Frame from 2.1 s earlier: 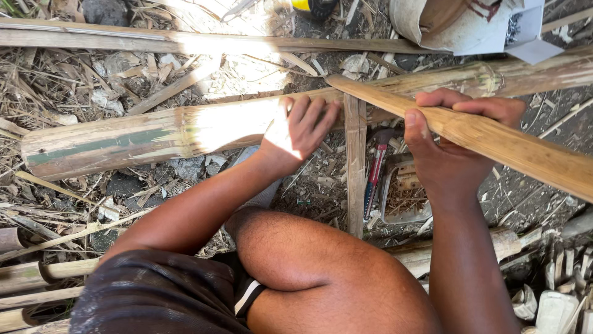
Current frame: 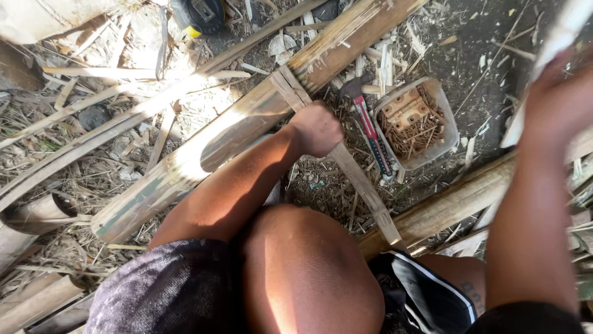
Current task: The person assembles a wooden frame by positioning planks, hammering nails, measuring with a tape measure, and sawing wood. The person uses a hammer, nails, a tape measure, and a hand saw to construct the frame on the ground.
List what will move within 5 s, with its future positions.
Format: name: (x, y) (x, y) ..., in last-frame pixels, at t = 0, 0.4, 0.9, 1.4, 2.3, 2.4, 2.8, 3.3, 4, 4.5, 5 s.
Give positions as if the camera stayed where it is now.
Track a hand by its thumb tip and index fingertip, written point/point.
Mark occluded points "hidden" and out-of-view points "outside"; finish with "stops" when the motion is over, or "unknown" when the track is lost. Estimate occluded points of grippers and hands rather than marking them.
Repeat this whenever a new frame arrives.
claw hammer with red handle: (368, 125) (361, 120) (363, 122) (352, 145) (356, 104) (396, 131) (376, 153) (334, 113) (485, 182) (452, 186) (430, 190)
pale bamboo slat: hidden (505, 73) (505, 73) (505, 73) (505, 73) (505, 73) (505, 73) (505, 73) (505, 73) (505, 73) outside
weathered split bamboo slat: (341, 156) (337, 155) (332, 157) (322, 159) (323, 158) (326, 163) (322, 159) (320, 160) (363, 171) (471, 200) (471, 200)
left hand: (329, 136)/(310, 140) (323, 135)/(311, 141) (326, 138)/(308, 141) (317, 143)/(312, 142) (316, 146)/(312, 146) (315, 145)/(310, 146) (313, 143)/(308, 144) (310, 144)/(305, 144) (318, 151)/(316, 139) (382, 85)/(389, 6) (380, 84)/(390, 9)

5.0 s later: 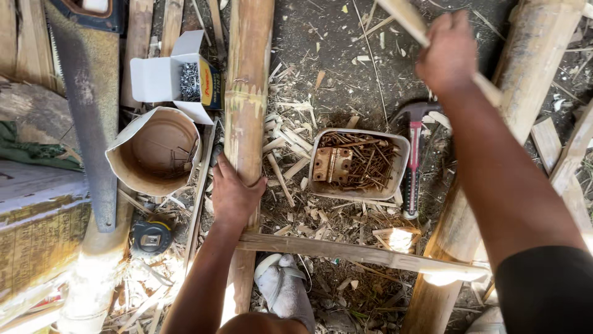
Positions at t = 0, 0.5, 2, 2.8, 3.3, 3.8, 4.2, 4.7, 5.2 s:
claw hammer with red handle: (413, 153) (413, 153) (413, 153) (401, 114) outside outside outside outside outside
plastic tub of rusty nails: (358, 165) (358, 165) (358, 165) (354, 124) (365, 91) outside outside outside outside
pale bamboo slat: (434, 45) (474, 21) (353, 14) (353, 14) (353, 14) (353, 14) (353, 14) (353, 14) (340, 87)
left hand: (265, 184)/(214, 154) (267, 188)/(219, 157) (260, 204)/(251, 195) (318, 97)/(326, 89) (316, 69)/(319, 62) outside outside outside outside
right hand: (427, 60)/(436, 40) (462, 38)/(483, 34) unknown

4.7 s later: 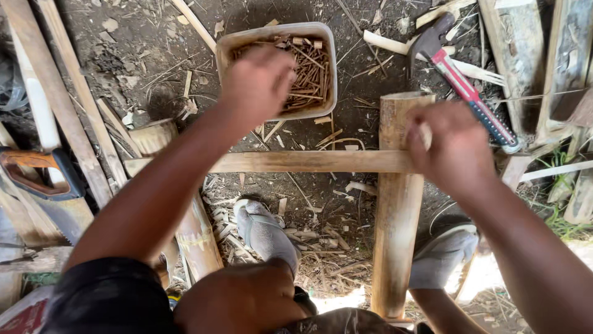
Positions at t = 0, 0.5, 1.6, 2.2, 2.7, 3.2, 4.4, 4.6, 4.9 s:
pale bamboo slat: (278, 161) (277, 162) (279, 156) (284, 146) (284, 137) (266, 139) (262, 143) (257, 138) (261, 138)
left hand: (282, 71)/(284, 59) (281, 88)/(299, 78) (301, 80)/(294, 71) (285, 79)/(291, 75) (292, 82)/(294, 76) (169, 115)/(168, 107) (126, 148)/(128, 148) (124, 144)/(126, 144) (130, 145)/(132, 146)
right hand: (417, 129)/(416, 119) (396, 163)/(394, 153) (389, 173)/(400, 142) (386, 151)/(404, 114) (388, 140)/(406, 111) (377, 143)/(388, 101) (365, 139)/(377, 104) (360, 139)/(375, 104) (359, 134)/(374, 99)

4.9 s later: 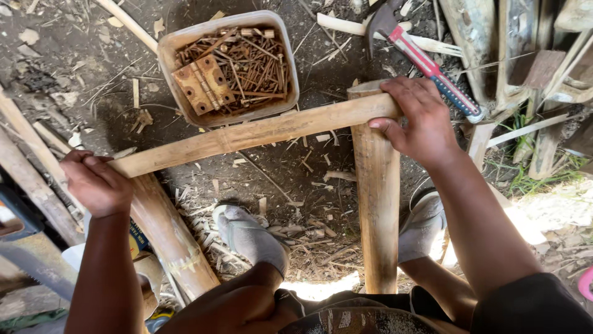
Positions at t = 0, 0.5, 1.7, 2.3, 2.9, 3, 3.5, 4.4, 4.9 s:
claw hammer with red handle: (423, 63) (423, 63) (423, 63) (406, 60) (431, 118) (430, 127) (444, 156) (425, 88) (400, 111)
pale bamboo slat: (255, 132) (258, 128) (262, 126) (255, 140) (241, 124) (233, 120) (226, 116) (251, 132) (241, 133)
short greyish bamboo slat: (478, 147) (478, 147) (478, 147) (478, 147) (478, 147) (478, 147) (478, 147) (478, 147) (454, 155)
left hand: (87, 155)/(91, 155) (86, 150)/(90, 152) (82, 143)/(88, 139) (221, 150)/(236, 134) (367, 92)/(373, 82) (367, 90)/(374, 81) (369, 86)/(377, 81) (354, 122)/(357, 91) (350, 117)/(350, 81)
right hand: (370, 123)/(389, 84) (375, 124)/(393, 83) (387, 126)/(406, 87) (423, 87)/(439, 59) (441, 149)/(439, 143) (443, 176)/(440, 165) (431, 212)/(424, 205) (407, 110)/(416, 109) (440, 156)/(459, 149)

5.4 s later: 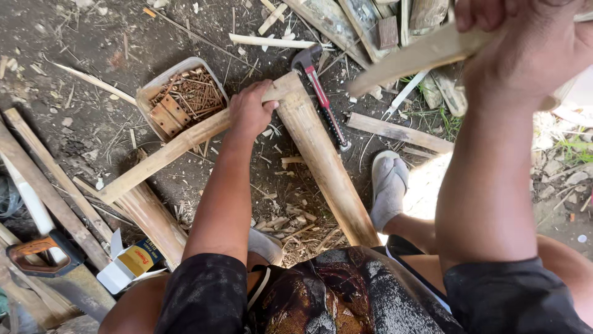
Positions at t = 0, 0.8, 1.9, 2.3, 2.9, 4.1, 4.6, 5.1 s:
claw hammer with red handle: (321, 96) (321, 96) (321, 96) (321, 96) (321, 96) (324, 127) (323, 127) (314, 122)
pale bamboo slat: (199, 134) (204, 127) (205, 127) (209, 125) (194, 125) (184, 135) (184, 135) (180, 131)
short greyish bamboo slat: (454, 45) (322, 24) (261, 5) outside (323, 66) (201, 141) stops
right hand: outside/(495, 3) (299, 17)/(300, 21) (292, 8)/(300, 13) outside (358, 79)/(367, 57) (330, 148)/(339, 159) (327, 146)/(336, 155) (323, 146)/(331, 156)

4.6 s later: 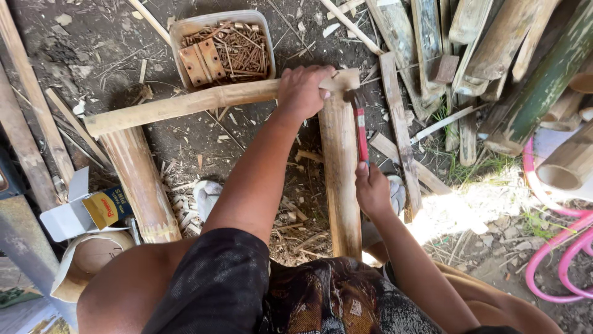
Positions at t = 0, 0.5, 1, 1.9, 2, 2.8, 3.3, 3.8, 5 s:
claw hammer with red handle: (361, 139) (356, 132) (369, 117) (453, 138) (497, 230) (418, 160) (346, 131) (290, 131) outside
pale bamboo slat: (222, 96) (219, 90) (220, 93) (220, 90) (222, 92) (222, 91) (221, 87) (221, 87) (50, 102)
left hand: (327, 94)/(331, 70) (324, 92)/(329, 67) (327, 92)/(327, 62) (326, 90)/(324, 59) (326, 91)/(321, 54) (326, 88)/(322, 47) (320, 82)/(311, 41) (229, 41)/(232, 37) (73, 93)/(69, 87)
right hand: (360, 159)/(360, 170) (359, 158)/(357, 169) (374, 148)/(365, 161) (396, 151)/(377, 154) (401, 157)/(387, 156) (374, 145)/(364, 146) (346, 131)/(347, 145) (304, 145)/(309, 144) (173, 135)/(186, 145)

